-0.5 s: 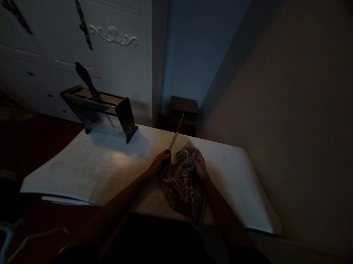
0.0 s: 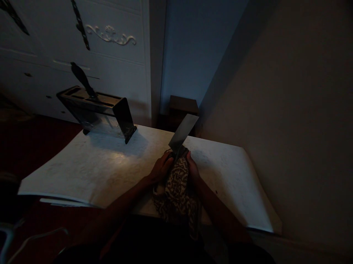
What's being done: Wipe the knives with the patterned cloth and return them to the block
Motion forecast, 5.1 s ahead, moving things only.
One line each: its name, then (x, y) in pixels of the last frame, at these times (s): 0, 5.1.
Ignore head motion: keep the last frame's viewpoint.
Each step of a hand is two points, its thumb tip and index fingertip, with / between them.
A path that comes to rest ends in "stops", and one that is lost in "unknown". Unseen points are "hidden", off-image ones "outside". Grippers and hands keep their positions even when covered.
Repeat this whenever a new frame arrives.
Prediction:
black-handled cleaver: (180, 139) (192, 146)
left hand: (173, 158)/(175, 152) (176, 164)/(175, 161)

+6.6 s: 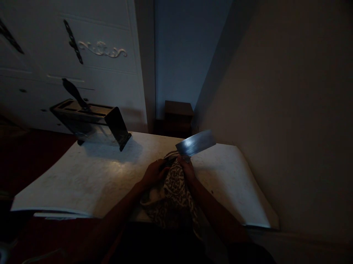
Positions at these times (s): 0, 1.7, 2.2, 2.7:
black-handled cleaver: (186, 148) (161, 153) stops
left hand: (169, 168)/(169, 163) (131, 156)/(132, 155) (131, 150)/(134, 152) (144, 159)/(139, 147)
right hand: (178, 156)/(178, 156) (186, 156)/(182, 155) (184, 155)/(180, 157) unknown

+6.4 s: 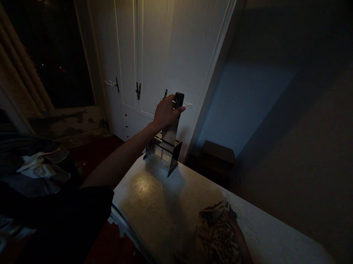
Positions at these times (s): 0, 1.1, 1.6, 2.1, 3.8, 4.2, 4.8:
black-handled cleaver: (173, 125) hidden (168, 150) (167, 150) (170, 148) stops
black-handled honing steel: (165, 136) (165, 136) (165, 136) (165, 136) (165, 109) (171, 110) (216, 154)
brown patterned cloth: hidden hidden hidden hidden (217, 225) (220, 230) (219, 237)

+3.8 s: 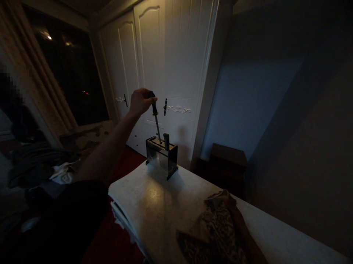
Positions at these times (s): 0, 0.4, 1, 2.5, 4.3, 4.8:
black-handled honing steel: (156, 117) (157, 118) (201, 154) (227, 202) (221, 197) (213, 191)
brown patterned cloth: (215, 228) (218, 233) (216, 240) (216, 236) (222, 231) (222, 231)
left hand: (157, 100)/(153, 96) (162, 90)/(157, 87) (192, 133)/(185, 133) (215, 204)/(214, 199) (204, 188)/(203, 187) (197, 179)/(195, 180)
right hand: (224, 199)/(218, 198) (227, 202)/(219, 203) (236, 202)/(219, 202) (236, 202)/(231, 201) (243, 201)/(236, 202) (246, 203)/(238, 202)

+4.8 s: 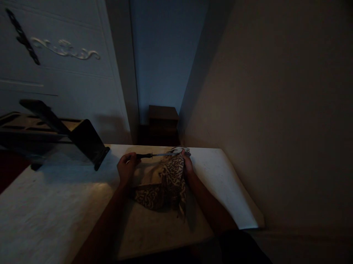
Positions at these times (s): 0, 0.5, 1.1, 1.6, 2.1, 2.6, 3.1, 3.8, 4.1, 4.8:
black-handled honing steel: (155, 155) (154, 157) (161, 158) (158, 157) (155, 156) (157, 150) (165, 151) (170, 152) (169, 153) (170, 156)
brown patterned cloth: (169, 180) (169, 183) (168, 182) (168, 183) (167, 180) (167, 182) (164, 190) (165, 191) (164, 192) (167, 195)
left hand: (136, 153)/(134, 155) (136, 154)/(133, 156) (151, 165)/(151, 161) (145, 163)/(147, 160) (141, 160)/(144, 156) (149, 159)/(148, 157) (158, 163)/(160, 162) (160, 166)/(162, 162) (160, 166)/(162, 162) (163, 169)/(165, 165)
right hand: (181, 151)/(176, 153) (182, 151)/(177, 153) (180, 152)/(175, 153) (177, 155)/(178, 153) (179, 155)/(182, 150) (175, 155)/(177, 152) (167, 163)/(171, 153) (169, 162)/(169, 157) (166, 166)/(168, 157) (170, 164)/(170, 161)

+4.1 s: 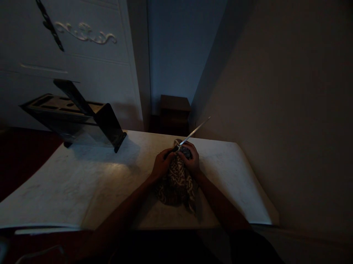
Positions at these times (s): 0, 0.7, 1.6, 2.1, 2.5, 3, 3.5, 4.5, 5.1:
left hand: (174, 153)/(175, 150) (177, 156)/(178, 153) (171, 151)/(174, 153) (174, 154)/(177, 153) (176, 156)/(178, 153) (174, 152)/(175, 160) (172, 150)/(178, 156) (175, 152)/(178, 158) (175, 152)/(176, 160)

